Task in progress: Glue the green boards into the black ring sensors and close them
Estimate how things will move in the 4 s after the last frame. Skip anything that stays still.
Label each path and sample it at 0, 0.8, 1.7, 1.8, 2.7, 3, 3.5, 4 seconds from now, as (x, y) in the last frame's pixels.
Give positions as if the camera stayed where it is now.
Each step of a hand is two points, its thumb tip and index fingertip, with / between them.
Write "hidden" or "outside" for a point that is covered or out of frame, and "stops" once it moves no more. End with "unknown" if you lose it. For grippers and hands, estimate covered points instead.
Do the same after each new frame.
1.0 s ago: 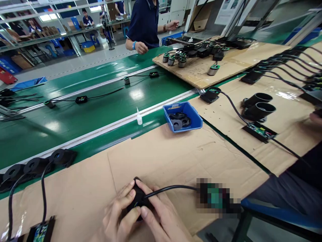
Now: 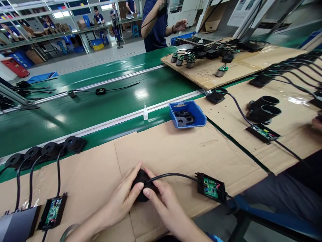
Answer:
black ring sensor with cable and circuit box: (141, 186) (141, 187) (147, 194) (146, 195) (144, 192) (143, 193) (142, 189) (142, 188)
left hand: (141, 182)/(141, 163) (147, 185)/(150, 170) (153, 198)/(153, 180) (150, 202)/(151, 181) (148, 198)/(149, 180) (149, 198)/(150, 183) (145, 186)/(149, 178) (145, 197)/(146, 178)
right hand: (145, 188)/(142, 170) (142, 191)/(140, 169) (151, 193)/(146, 173) (152, 197)/(144, 176) (144, 197)/(141, 185) (142, 198)/(145, 183) (142, 191)/(145, 177) (143, 191)/(148, 178)

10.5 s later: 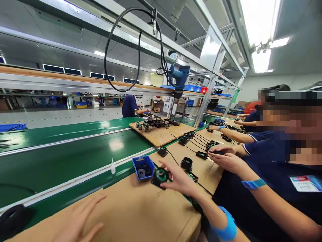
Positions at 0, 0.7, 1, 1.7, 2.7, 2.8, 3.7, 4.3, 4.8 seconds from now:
black ring sensor with cable and circuit box: (160, 177) outside outside outside outside outside outside stops
small white glue bottle: (113, 168) (113, 168) (113, 169) outside (142, 232) (144, 230) (129, 240) outside outside
left hand: (98, 222)/(102, 198) outside/(121, 230) outside/(118, 232) outside outside outside outside stops
right hand: (161, 185)/(157, 161) (127, 181)/(127, 181) (111, 169)/(113, 165) outside (150, 231)/(144, 226) (152, 225)/(146, 229) outside/(132, 237) outside outside

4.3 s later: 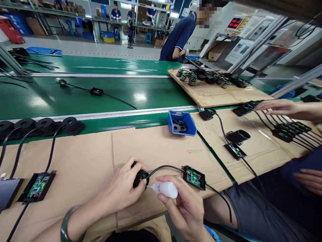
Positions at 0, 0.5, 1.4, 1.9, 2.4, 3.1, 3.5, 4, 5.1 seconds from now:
black ring sensor with cable and circuit box: (140, 178) (141, 178) (140, 178) (141, 177) (140, 177) (139, 180) (145, 186) (147, 195) (143, 180)
small white glue bottle: (166, 189) (163, 190) (162, 190) (164, 185) (164, 185) (175, 176) (178, 180) (169, 198) (198, 170)
left hand: (144, 179)/(148, 174) (144, 179)/(148, 175) (144, 180)/(148, 175) (143, 180)/(148, 174) (143, 179)/(148, 175) (143, 177)/(145, 176) (154, 207)/(151, 178) (154, 232)/(153, 189) (149, 202)/(149, 173)
right hand: (160, 192)/(159, 181) (159, 192)/(157, 182) (159, 193)/(157, 183) (159, 187)/(158, 179) (160, 187)/(159, 180) (176, 176)/(173, 169) (177, 182)/(177, 173) (165, 201)/(164, 188) (199, 171)/(197, 163)

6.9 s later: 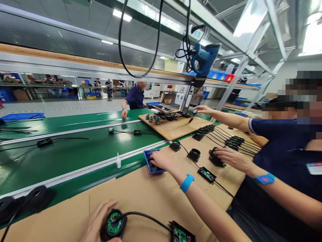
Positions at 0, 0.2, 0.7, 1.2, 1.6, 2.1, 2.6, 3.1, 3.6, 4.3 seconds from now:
black ring sensor with cable and circuit box: (114, 225) (115, 227) (113, 228) (114, 233) (115, 239) (115, 241) (117, 238) outside (118, 239) (119, 238)
black ring cover: hidden hidden (101, 221) (104, 224) outside (107, 234) (115, 235) outside (117, 236) (119, 236)
left hand: (117, 234)/(116, 202) (110, 217)/(109, 197) (112, 227)/(114, 206) (113, 237)/(111, 205) outside/(103, 223) outside/(124, 239) outside/(123, 238) outside outside outside
right hand: (147, 157)/(148, 155) (149, 156)/(147, 157) (123, 231)/(124, 203) outside/(121, 234) outside/(124, 235) outside (132, 238)/outside (132, 235)/(128, 239) (131, 235)/outside (132, 235)/outside

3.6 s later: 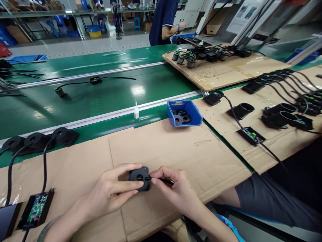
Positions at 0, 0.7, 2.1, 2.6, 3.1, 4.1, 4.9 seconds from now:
black ring sensor with cable and circuit box: (139, 179) (140, 179) (139, 179) (139, 180) (135, 177) (133, 188) (133, 188)
black ring cover: (138, 179) (140, 178) (138, 178) (139, 178) (134, 176) (133, 188) (133, 187)
left hand: (134, 187)/(145, 185) (135, 187)/(147, 186) (138, 185)/(147, 186) (138, 186)/(143, 186) (133, 185)/(138, 183) (135, 180)/(143, 174) (137, 180)/(141, 180)
right hand: (152, 178)/(150, 181) (153, 178)/(149, 182) (140, 173)/(141, 169) (177, 222)/(185, 210) unknown

